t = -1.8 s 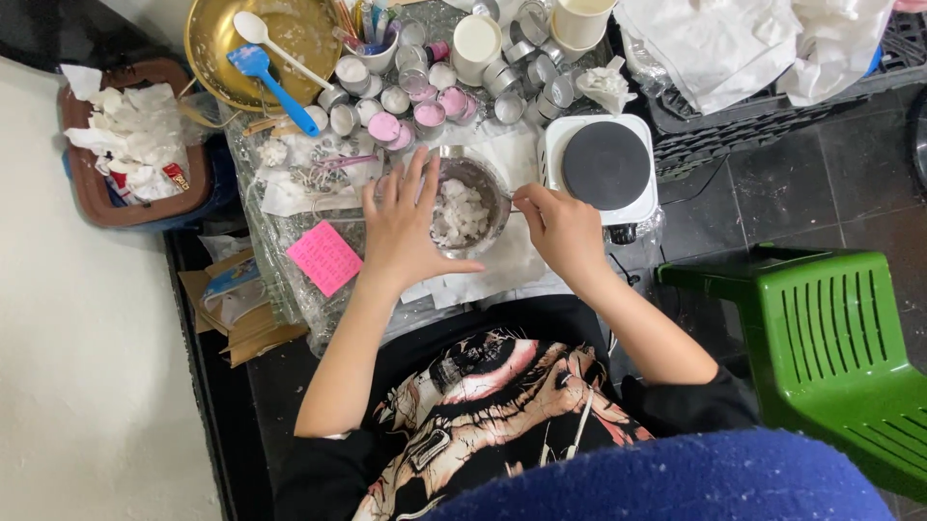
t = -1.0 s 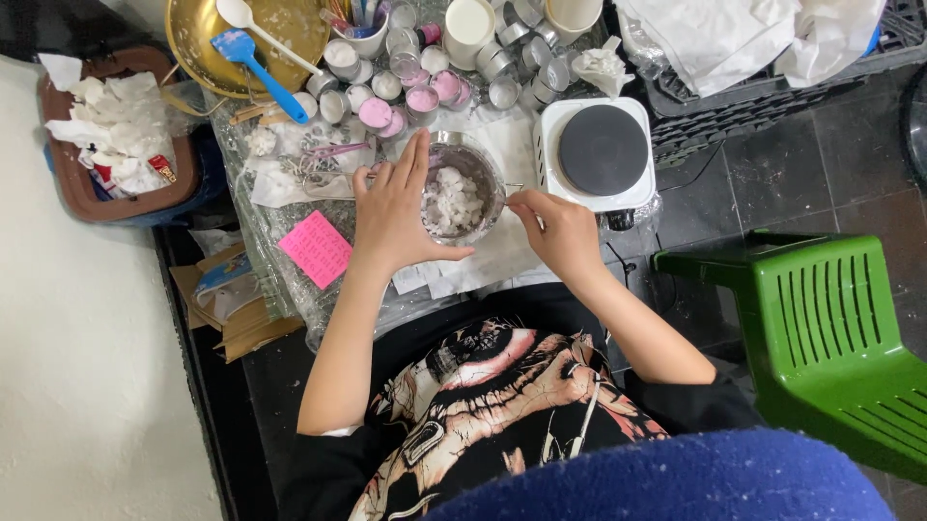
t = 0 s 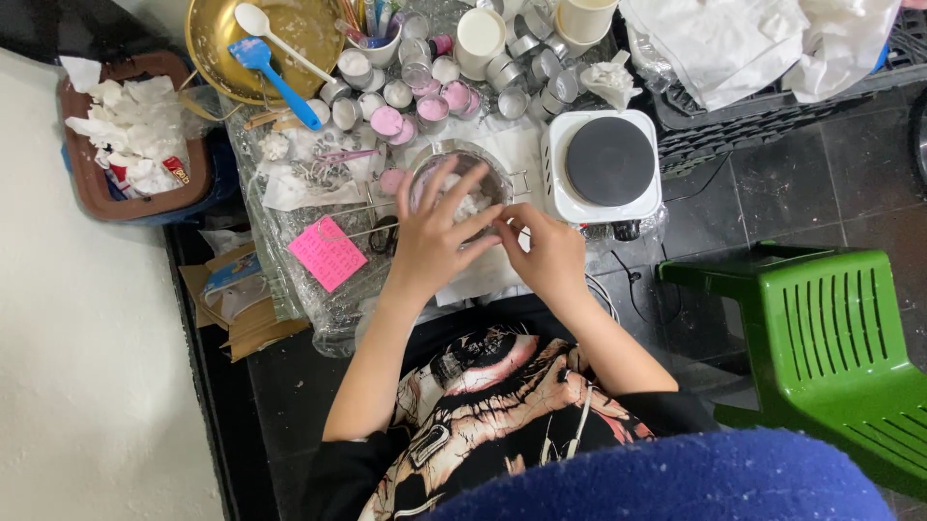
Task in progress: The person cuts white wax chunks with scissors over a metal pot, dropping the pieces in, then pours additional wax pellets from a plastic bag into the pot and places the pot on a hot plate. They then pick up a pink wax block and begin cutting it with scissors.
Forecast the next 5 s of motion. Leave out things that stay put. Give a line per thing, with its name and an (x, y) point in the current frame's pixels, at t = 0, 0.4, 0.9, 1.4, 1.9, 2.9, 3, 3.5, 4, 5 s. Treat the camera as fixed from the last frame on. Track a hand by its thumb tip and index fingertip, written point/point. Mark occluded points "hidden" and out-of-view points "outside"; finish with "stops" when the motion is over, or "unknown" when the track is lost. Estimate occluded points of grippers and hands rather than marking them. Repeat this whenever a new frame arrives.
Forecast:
metal melting pot with wire handle: (458, 191) (458, 191) (459, 203) (463, 200) (459, 198) (458, 155) (509, 131) (633, 147) (659, 153) (659, 153)
black-handled scissors: (382, 233) (382, 233) (382, 233) (382, 233) (382, 233) (382, 233) (382, 233) (382, 233) (395, 222) (446, 227)
thin metal tool with pink end: hidden hidden hidden hidden hidden (506, 238) (510, 238) hidden hidden (668, 179)
left hand: (496, 242)/(490, 197) (493, 231)/(495, 208) (485, 259)/(449, 181) (461, 251)/(437, 161) (481, 225)/(486, 203) (425, 233)/(406, 219) (465, 224)/(451, 198) (583, 223)/(572, 177) (420, 237)/(390, 206) (457, 252)/(422, 212)
right hand: (500, 224)/(507, 216) (508, 222)/(514, 214) (512, 218)/(510, 213) (507, 231)/(507, 230) (505, 227)/(508, 218) (513, 249)/(516, 240) (516, 250)/(518, 241) (510, 269)/(514, 254) (509, 281)/(507, 275) (672, 192)/(674, 189)

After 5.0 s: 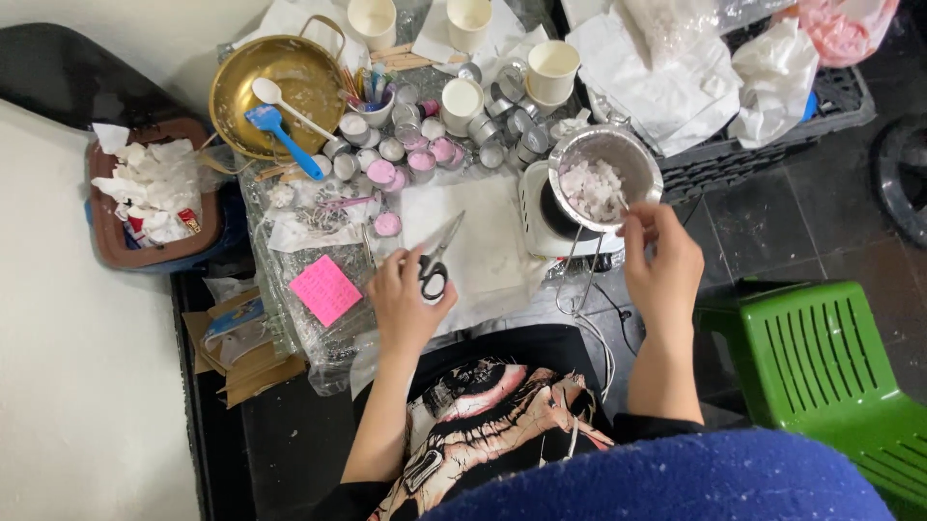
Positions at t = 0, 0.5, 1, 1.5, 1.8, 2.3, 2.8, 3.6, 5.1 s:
black-handled scissors: (436, 260) (442, 281) (435, 282) (422, 275) stops
thin metal tool with pink end: (624, 205) (462, 226) hidden hidden hidden hidden hidden hidden hidden
left hand: (446, 282)/(413, 246) (459, 297)/(427, 268) (441, 315)/(416, 263) (405, 303)/(404, 264) (399, 299)/(398, 262) (636, 209)/(646, 154) (598, 260)/(591, 258) (533, 305)/(523, 279) (526, 173)/(517, 169)
right hand: (629, 216)/(630, 213) (461, 240)/(460, 232) (463, 254)/(462, 245) (460, 257)/(459, 248) (456, 257)/(456, 248) (459, 259)/(460, 247) (461, 258)/(462, 249) (447, 261)/(450, 253) (460, 255)/(458, 251)

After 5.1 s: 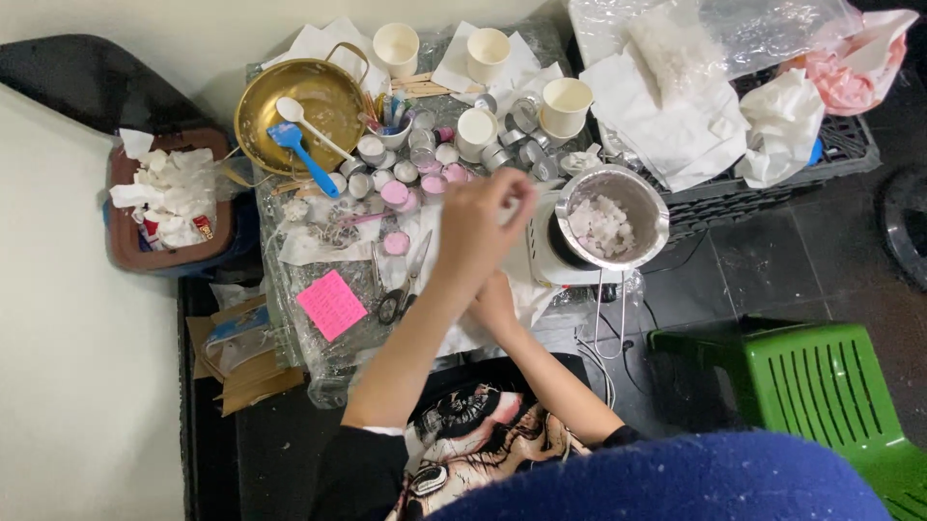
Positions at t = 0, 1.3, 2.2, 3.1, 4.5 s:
left hand: (532, 196)/(523, 191) (371, 284)/(369, 282) (369, 313)/(368, 307) (364, 312)/(365, 308) (595, 238)/(600, 232)

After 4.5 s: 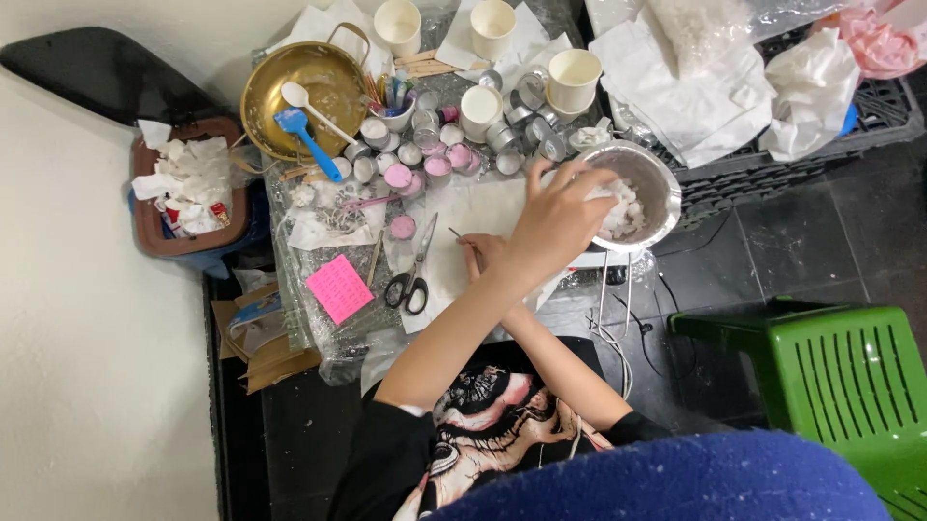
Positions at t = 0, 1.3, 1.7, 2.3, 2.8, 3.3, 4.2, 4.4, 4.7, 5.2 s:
black-handled scissors: (413, 274) (413, 274) (413, 274) (398, 266) (430, 270) (464, 238) (470, 227) (459, 262) (463, 282) (464, 313)
pale pink wax block: hidden hidden hidden (318, 263) (402, 247) (443, 231) (435, 229) (432, 228) (429, 240) (420, 271)
left hand: (601, 217)/(606, 211) (350, 291)/(338, 273) (332, 295)/(336, 283) (291, 287)/(292, 274) (395, 252)/(381, 236) (442, 254)/(434, 236) (431, 251)/(422, 218) (426, 245)/(418, 218) (425, 258)/(415, 234) (426, 284)/(407, 257)
right hand: (466, 247)/(464, 240) (379, 286)/(369, 270) (378, 274)/(376, 257) (392, 315)/(383, 293) (459, 289)/(467, 272) (486, 264)/(487, 249) (500, 257)/(507, 229) (490, 288)/(500, 250) (504, 319)/(481, 282) (495, 357)/(479, 321)

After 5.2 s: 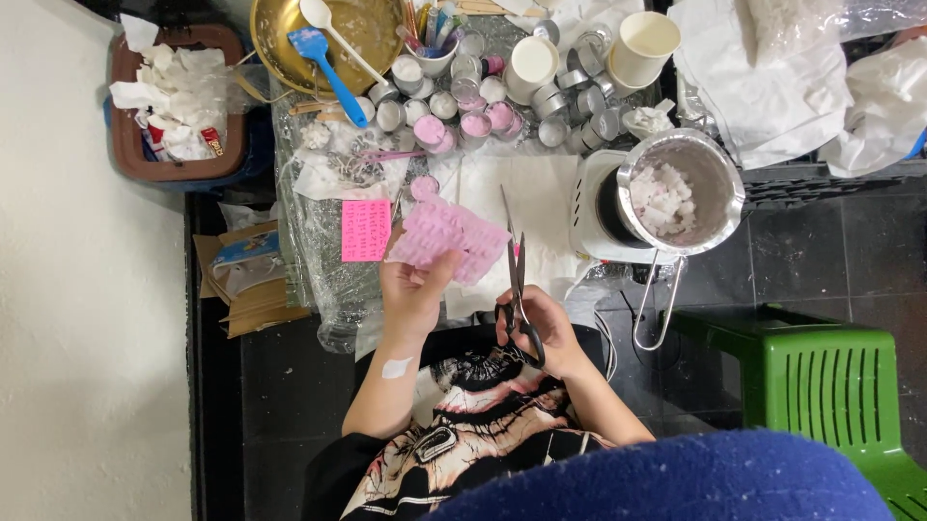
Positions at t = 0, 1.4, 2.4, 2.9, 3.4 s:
black-handled scissors: (517, 302) (517, 311) (545, 319) (649, 287) (646, 286)
pale pink wax block: (450, 240) (466, 251) (511, 237) (654, 184) (648, 190)
left hand: (456, 256)/(438, 223) (467, 266)/(451, 247) (517, 245)/(503, 221) (653, 193)/(656, 171) (648, 196)/(654, 177)
right hand: (518, 342)/(501, 300) (510, 351)/(507, 306) (530, 355)/(540, 320) (629, 319)/(645, 292) (624, 307)/(648, 278)

